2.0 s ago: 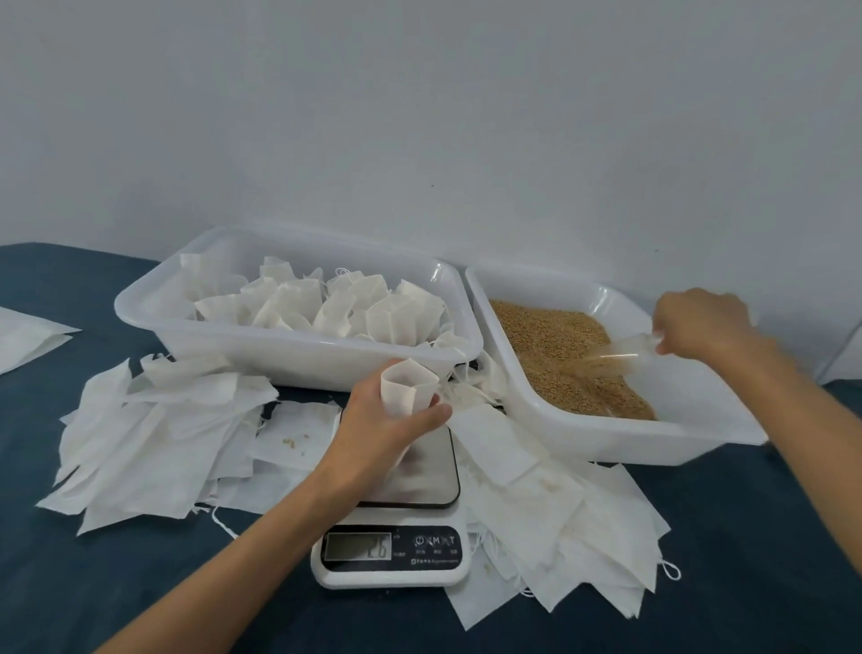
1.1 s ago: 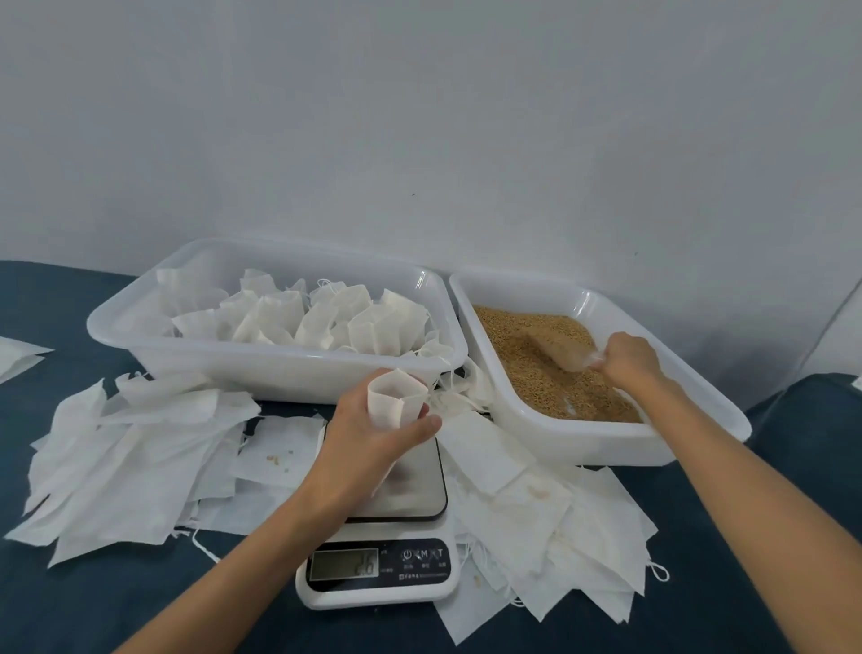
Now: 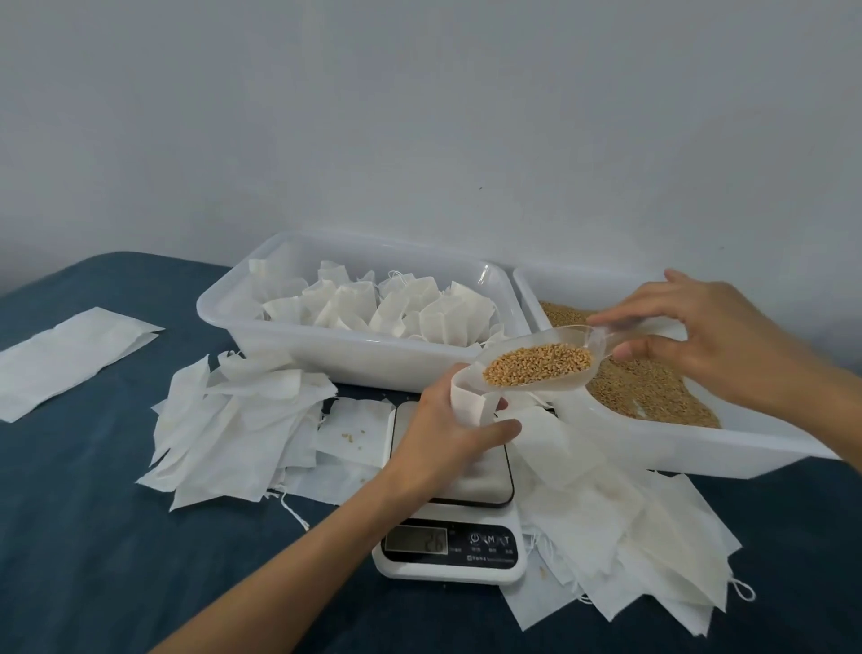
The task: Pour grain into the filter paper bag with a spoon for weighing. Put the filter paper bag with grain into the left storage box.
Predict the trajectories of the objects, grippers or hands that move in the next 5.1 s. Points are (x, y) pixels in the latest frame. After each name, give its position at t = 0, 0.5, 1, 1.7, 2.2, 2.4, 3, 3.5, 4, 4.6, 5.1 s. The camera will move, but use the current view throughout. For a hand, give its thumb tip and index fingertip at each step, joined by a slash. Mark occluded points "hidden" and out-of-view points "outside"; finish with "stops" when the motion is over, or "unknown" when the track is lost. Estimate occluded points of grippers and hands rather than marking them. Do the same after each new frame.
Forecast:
clear plastic scoop: (559, 357) (546, 358) (549, 359) (551, 360) (547, 360) (548, 359) (549, 359) (618, 381) (630, 383) stops
white filter paper bag: (473, 407) (475, 412) (475, 412) (474, 413) (467, 420) (468, 421) (465, 419) (470, 417) (349, 301) (311, 296) (287, 293)
white filter paper bag: (559, 446) (559, 446) (559, 446) (559, 446) (559, 446) (559, 446) (559, 446) (559, 446) (559, 446) (559, 446) (585, 458)
left hand: (512, 426)/(500, 385) (514, 423)/(499, 382) (514, 420)/(498, 387) (515, 420)/(497, 389) (515, 417)/(498, 381) (516, 418)/(503, 381) (510, 415)/(494, 397) (502, 400)/(502, 405) (348, 266)/(371, 277) (344, 270)/(330, 237) (591, 459)/(563, 445)
right hand: (609, 351)/(584, 320) (609, 342)/(583, 313) (612, 343)/(588, 319) (616, 344)/(592, 320) (611, 345)/(589, 322) (611, 344)/(589, 321) (598, 376)/(589, 358) (647, 399)/(661, 404) (601, 352)/(602, 336) (633, 344)/(621, 329) (640, 345)/(626, 328)

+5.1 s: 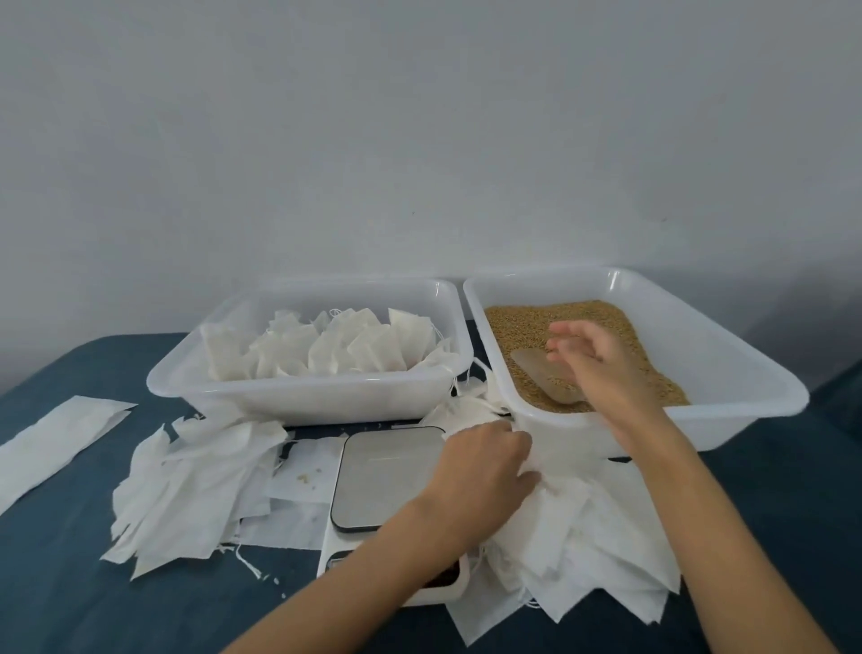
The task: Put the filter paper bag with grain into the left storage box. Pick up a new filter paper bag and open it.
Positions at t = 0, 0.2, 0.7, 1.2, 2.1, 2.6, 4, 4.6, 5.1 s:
white filter paper bag: (536, 458) (493, 436) (434, 406) (430, 406) (439, 398) (434, 395) (441, 401) (423, 445) (411, 444)
left hand: (535, 460)/(511, 449) (499, 440)/(500, 453) (437, 408)/(444, 414) (410, 405)/(405, 390) (417, 419)/(400, 414) (403, 401)/(408, 395) (399, 405)/(408, 394) (451, 448)/(434, 393) (448, 443)/(435, 404)
right hand: (563, 338)/(549, 323) (568, 330)/(556, 319) (419, 411)/(437, 415) (445, 404)/(444, 406) (449, 388)/(455, 395) (437, 400)/(440, 416) (458, 396)/(472, 426) (378, 416)/(397, 437) (365, 354)/(388, 416)

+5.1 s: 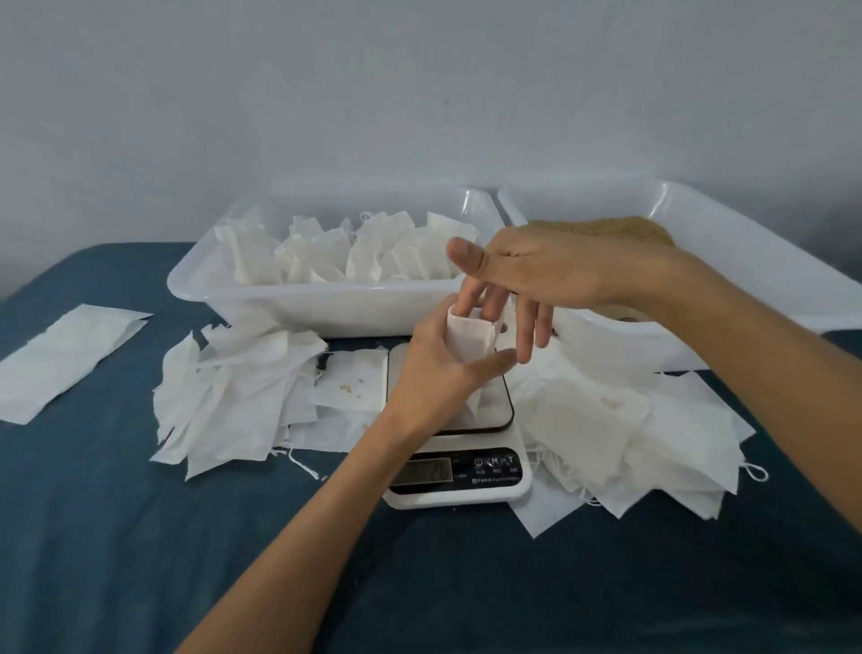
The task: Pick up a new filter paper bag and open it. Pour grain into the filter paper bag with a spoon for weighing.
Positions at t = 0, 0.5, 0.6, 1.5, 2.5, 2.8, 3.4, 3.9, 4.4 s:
clear plastic scoop: hidden (611, 293) (612, 294) (665, 305) (608, 234) (588, 243) (537, 266) (526, 265) (520, 267)
white filter paper bag: (470, 351) (454, 336) (460, 334) (432, 335) (430, 331) (435, 334) stops
left hand: (509, 350)/(494, 310) (491, 342)/(489, 289) (490, 339)/(493, 287) (483, 326)/(459, 314) (482, 325)/(457, 312) (485, 327)/(461, 311) (483, 329)/(463, 313) (487, 331)/(472, 309) (486, 329)/(471, 305)
right hand: (448, 241)/(453, 319) (642, 313)/(658, 289) (638, 317)/(656, 301) (699, 299)/(714, 297) (623, 253)/(628, 251) (624, 265)/(616, 254) (581, 264)/(562, 232) (566, 259)/(544, 224) (563, 253)/(538, 221)

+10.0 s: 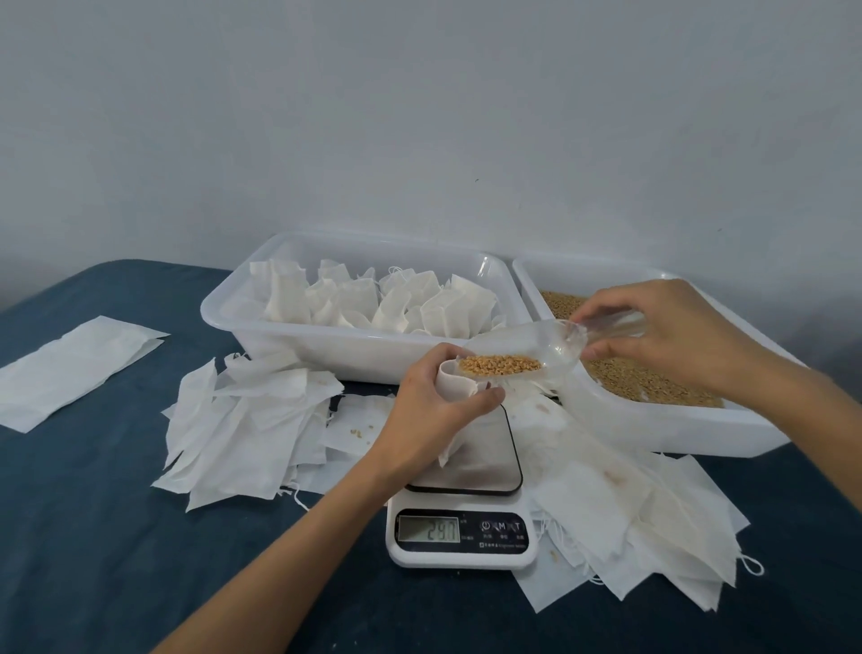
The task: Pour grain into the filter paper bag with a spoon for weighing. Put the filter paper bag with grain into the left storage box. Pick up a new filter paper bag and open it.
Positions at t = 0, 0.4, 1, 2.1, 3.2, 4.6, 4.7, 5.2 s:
clear plastic scoop: (539, 348) (608, 322) (619, 369) (667, 370) stops
white filter paper bag: (455, 398) (453, 397) (456, 404) (480, 309) stops
white filter paper bag: (541, 418) (541, 418) (541, 418) (541, 418) (584, 422) (501, 386) (502, 384) (485, 379)
left hand: (502, 390)/(483, 366) (497, 386)/(478, 368) (490, 391)/(493, 397) (476, 288)/(480, 276) (573, 435)/(571, 444) (504, 380)/(498, 366) (496, 373)/(485, 357) (484, 375)/(474, 352)
right hand: (581, 360)/(573, 331) (619, 350)/(621, 326) (666, 370)/(672, 369) (639, 346)/(639, 341) (646, 346)/(644, 333) (569, 369)/(570, 369) (529, 395)/(541, 383) (485, 442)/(505, 381)

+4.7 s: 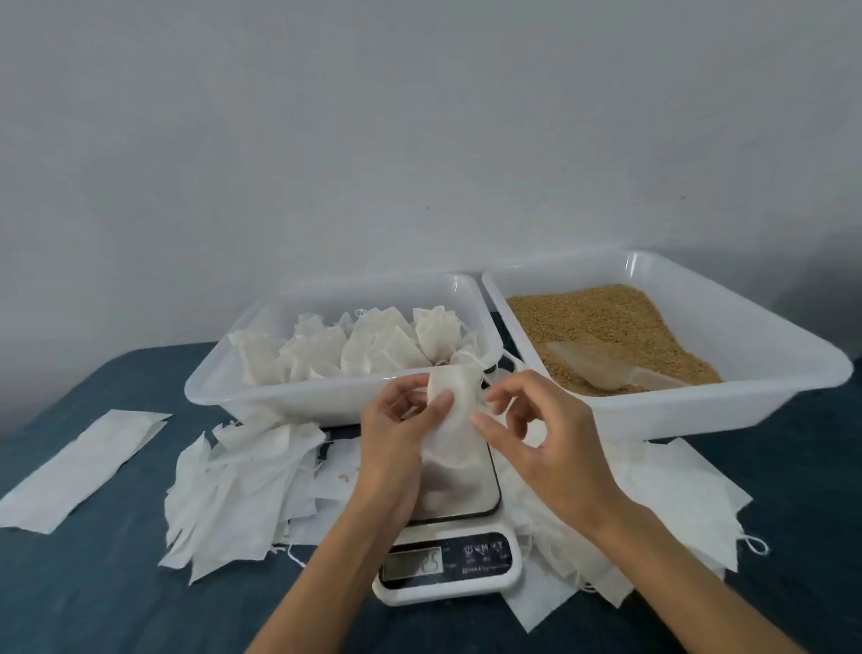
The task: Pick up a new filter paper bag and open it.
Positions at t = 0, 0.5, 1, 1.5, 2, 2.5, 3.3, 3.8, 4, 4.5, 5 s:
white filter paper bag: (455, 409) (443, 406) (471, 406) (482, 399) (481, 391) (481, 390) (471, 394) (478, 398) (473, 400) (472, 411) (442, 424)
left hand: (453, 398)/(442, 383) (446, 401)/(435, 379) (462, 430)/(479, 420) (487, 408)/(478, 420) (482, 409)/(483, 407) (472, 414)/(468, 389) (457, 407)/(457, 381) (455, 408)/(458, 380) (446, 407)/(451, 381) (504, 450)/(479, 366) (487, 420)/(468, 398)
right hand: (475, 416)/(488, 401) (445, 470)/(459, 404) (485, 397)/(487, 400) (502, 399)/(503, 400) (496, 386)/(493, 402) (508, 386)/(512, 389) (487, 403)/(482, 404) (496, 388)/(505, 422) (498, 392)/(506, 430) (458, 393)/(484, 421) (409, 393)/(431, 432)

